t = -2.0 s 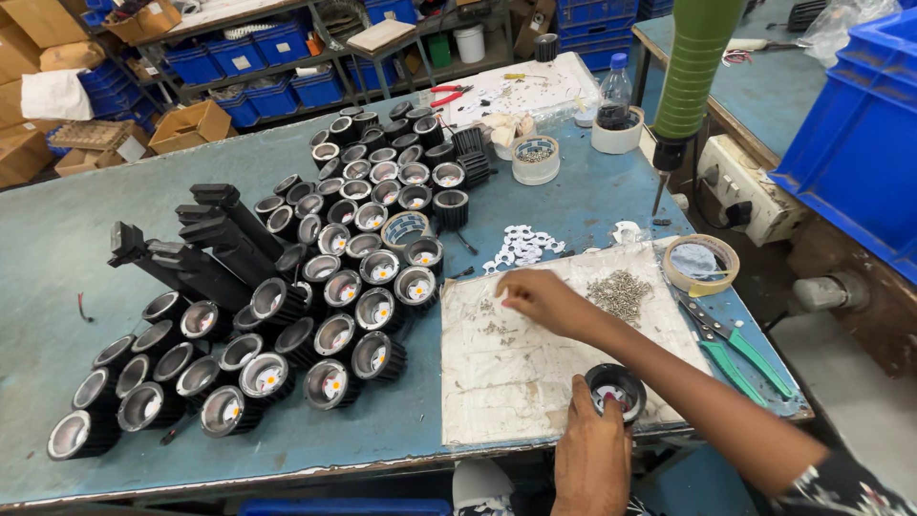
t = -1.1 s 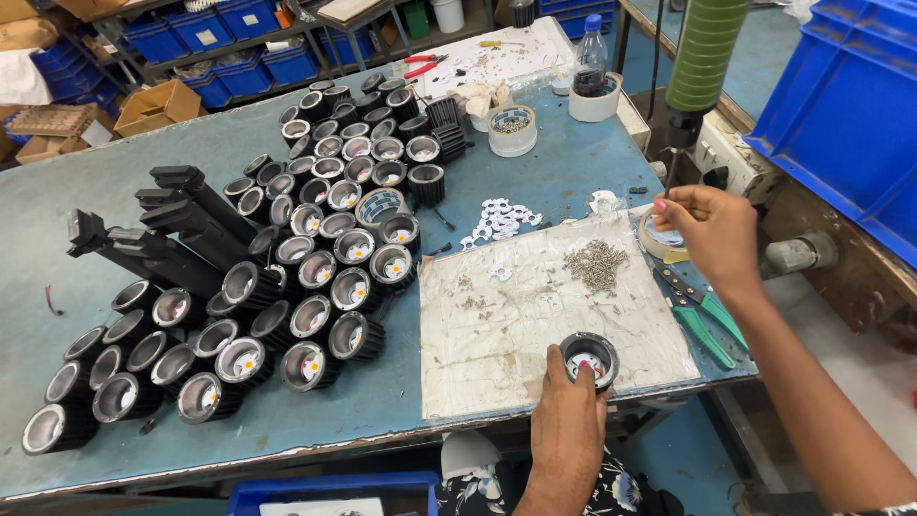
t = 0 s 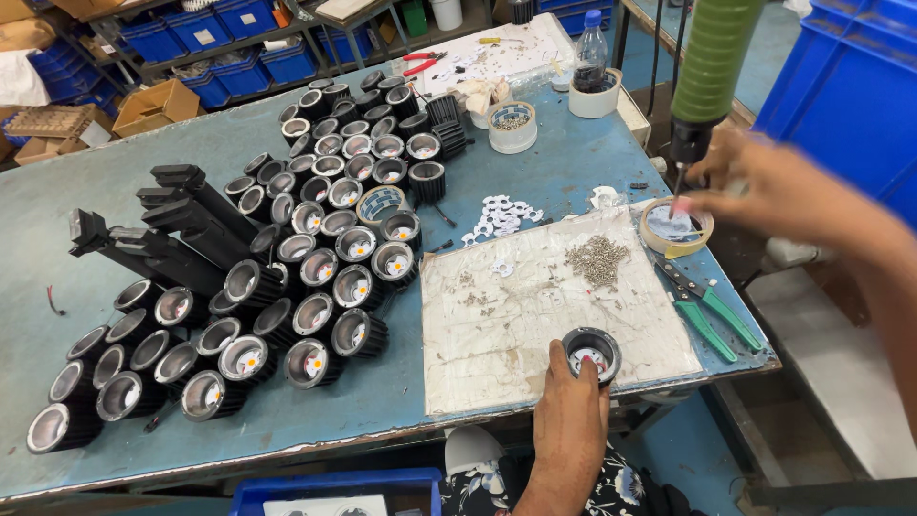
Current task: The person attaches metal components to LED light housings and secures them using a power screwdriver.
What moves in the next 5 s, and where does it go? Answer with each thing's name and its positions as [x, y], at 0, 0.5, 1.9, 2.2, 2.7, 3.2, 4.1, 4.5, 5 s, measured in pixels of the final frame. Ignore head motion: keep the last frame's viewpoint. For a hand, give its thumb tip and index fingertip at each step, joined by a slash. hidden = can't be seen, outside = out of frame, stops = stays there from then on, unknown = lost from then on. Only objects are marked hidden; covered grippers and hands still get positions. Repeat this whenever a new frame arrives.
black round LED light housing with wire: [590, 355] [596, 363] [601, 370] [600, 369] [600, 368] [574, 315] [569, 324] stops
green power screwdriver: [711, 69] [668, 99] [691, 204] [673, 213] [682, 199] [712, 122] [830, 349] [818, 327] [851, 293]
left hand: [605, 391]/[582, 362] [607, 397]/[587, 368] [609, 404]/[590, 366] [613, 404]/[590, 368] [620, 396]/[596, 372] [598, 348]/[575, 329] [457, 263]/[456, 267] [457, 256]/[463, 254] [451, 258]/[453, 257]
right hand: [673, 208]/[696, 156] [619, 53]/[647, 43] [622, 237]/[626, 226] [610, 249]/[612, 226] [628, 225]/[627, 228] [737, 48]/[707, 95] [880, 285]/[875, 295] [814, 287]/[832, 280] [875, 288]/[831, 289]

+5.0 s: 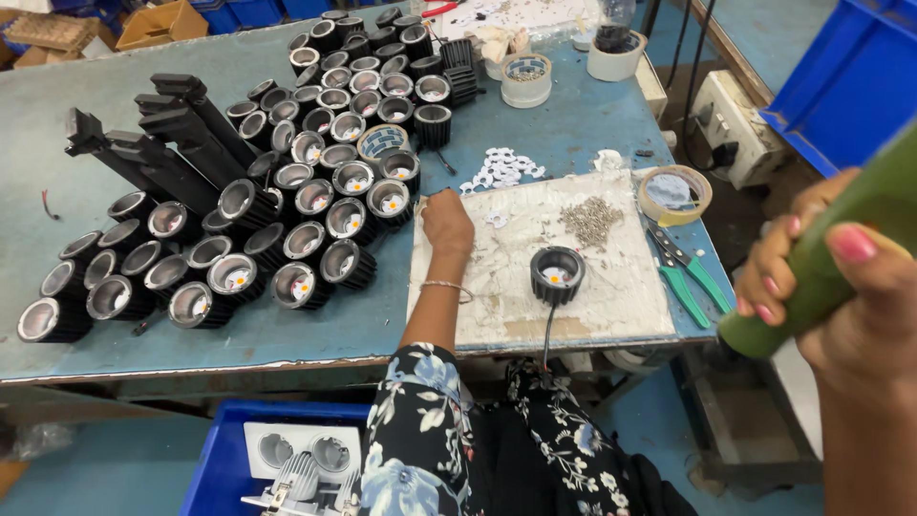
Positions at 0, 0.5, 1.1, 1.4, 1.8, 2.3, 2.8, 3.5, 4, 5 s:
black round LED light housing with wire: [557, 274] [557, 274] [557, 274] [557, 274] [557, 274] [557, 274] [557, 274] [554, 290] [521, 315] [533, 315]
green power screwdriver: [831, 258] [858, 192] [840, 213] [824, 191] [836, 169] [863, 110] [804, 86] [742, 103] [747, 166] [562, 133]
left hand: [451, 208]/[453, 207] [532, 317]/[528, 314] [611, 406]/[582, 373] [610, 392]/[580, 359] [617, 380]/[582, 347] [625, 363]/[588, 330] [604, 344]/[578, 295] [541, 318]/[553, 241] [555, 332]/[496, 292] [523, 341]/[521, 307]
right hand: [850, 243]/[811, 249] [843, 221]/[778, 225] [879, 243]/[741, 261] [833, 233]/[718, 233] [844, 212]/[724, 215] [893, 135]/[738, 174] [831, 110]/[705, 157] [765, 126]/[680, 177] [823, 132]/[724, 194] [553, 135]/[554, 166]

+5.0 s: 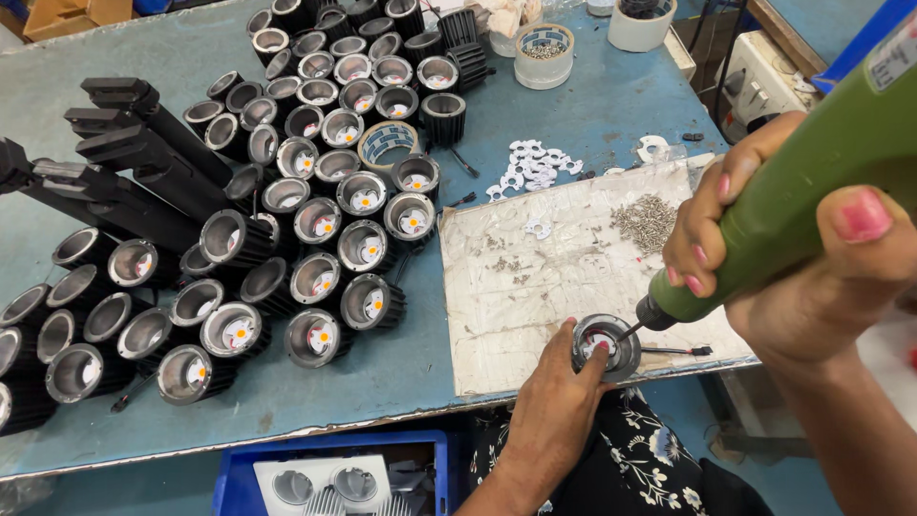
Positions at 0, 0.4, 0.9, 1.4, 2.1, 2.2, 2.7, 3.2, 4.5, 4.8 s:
black round LED light housing with wire: [606, 347] [606, 341] [609, 342] [605, 340] [604, 341] [604, 341] [604, 344] [605, 343] [599, 348] [598, 365]
green power screwdriver: [802, 179] [700, 183] [683, 183] [699, 182] [743, 196] [755, 193] [778, 184] [787, 187] [828, 157] [896, 95]
left hand: [609, 386]/[601, 345] [607, 381]/[596, 344] [604, 375]/[593, 345] [617, 377]/[595, 345] [613, 376]/[595, 343] [614, 377]/[594, 346] [616, 380]/[596, 349] [619, 377]/[596, 347] [594, 352]/[604, 318] [587, 363]/[599, 331]
right hand: [847, 200]/[739, 211] [818, 194]/[721, 211] [740, 213]/[692, 215] [723, 232]/[685, 234] [708, 261]/[663, 231] [718, 254]/[667, 226] [740, 234]/[680, 220] [762, 227]/[693, 223] outside/[800, 136] outside/[888, 228]

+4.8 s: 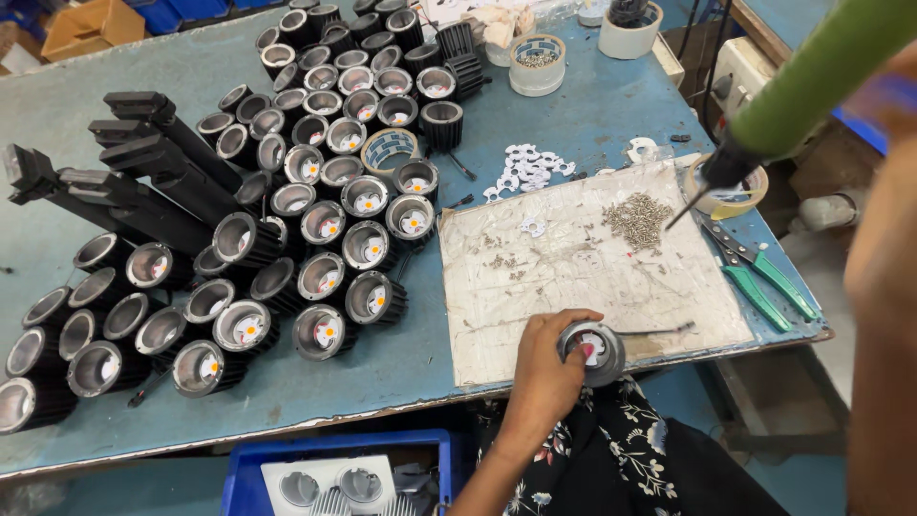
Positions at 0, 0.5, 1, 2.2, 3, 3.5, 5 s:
black round LED light housing with wire: [592, 353] [600, 410] [617, 431] [624, 438] [635, 426] [631, 442] [640, 421]
green power screwdriver: [810, 79] [874, 86] stops
left hand: [582, 350]/[593, 319] [605, 409]/[601, 366] [620, 439]/[609, 393] [629, 441]/[617, 394] [638, 429]/[620, 392] [638, 442]/[624, 401] [640, 417]/[607, 386]
right hand: outside/[848, 209] [656, 368]/[621, 361] [648, 397]/[621, 383] [650, 400]/[612, 388] [650, 387]/[621, 377] [653, 405]/[625, 388] [650, 375]/[628, 370]

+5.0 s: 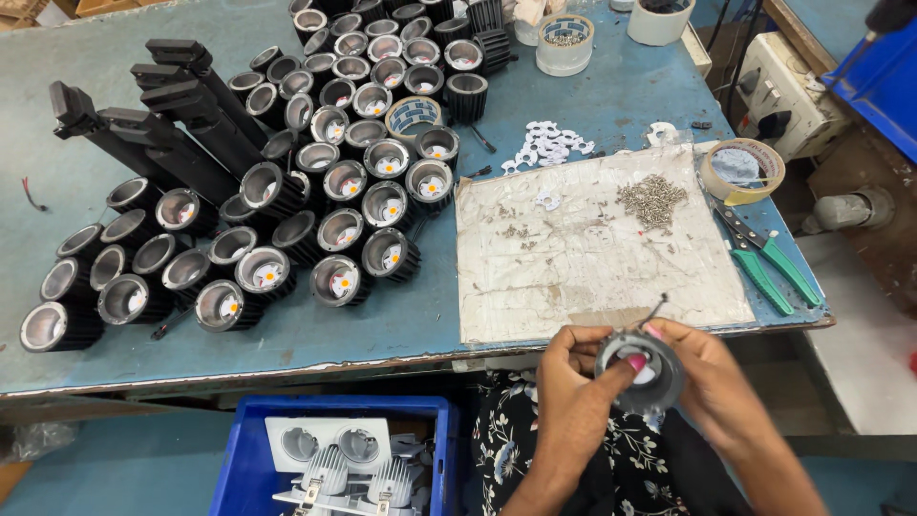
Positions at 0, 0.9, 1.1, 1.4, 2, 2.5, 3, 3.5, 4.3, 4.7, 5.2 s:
black round LED light housing with wire: [639, 371] [601, 293] [601, 291] [603, 306] [608, 303] stops
green power screwdriver: [888, 17] [888, 17] [888, 17] [888, 17] outside [860, 83] [814, 117] [807, 108] [831, 125] [810, 117] [782, 121]
left hand: [639, 360]/[611, 335] [597, 290]/[572, 286] [598, 290]/[575, 287] [603, 303]/[577, 297] [614, 349]/[598, 301] [599, 337]/[596, 300] [605, 335]/[595, 297] [612, 331]/[595, 297] stops
right hand: [652, 333]/[632, 330] [615, 328]/[612, 281] [620, 331]/[610, 285] [646, 311]/[622, 281] [867, 32]/[846, 42] outside/[846, 85] [745, 170]/[723, 151] [755, 166]/[735, 146] [785, 158]/[755, 153] [746, 154]/[712, 170] [712, 162]/[682, 181]

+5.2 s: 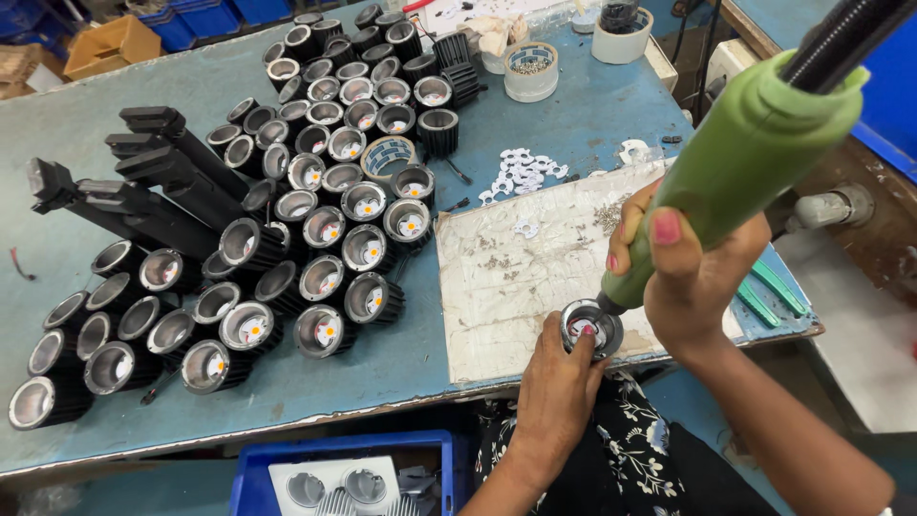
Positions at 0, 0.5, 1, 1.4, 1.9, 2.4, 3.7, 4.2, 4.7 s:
green power screwdriver: [724, 172] [774, 178] [760, 199] [760, 181] [755, 173] [745, 176] [749, 165] [772, 154] [735, 164]
right hand: [663, 212]/[643, 223] [710, 236]/[695, 198] [732, 243]/[690, 221] [735, 220]/[691, 202] [732, 216]/[684, 199] [715, 219]/[676, 202] [724, 207]/[673, 199] [748, 193]/[684, 190] [702, 215]/[656, 201]

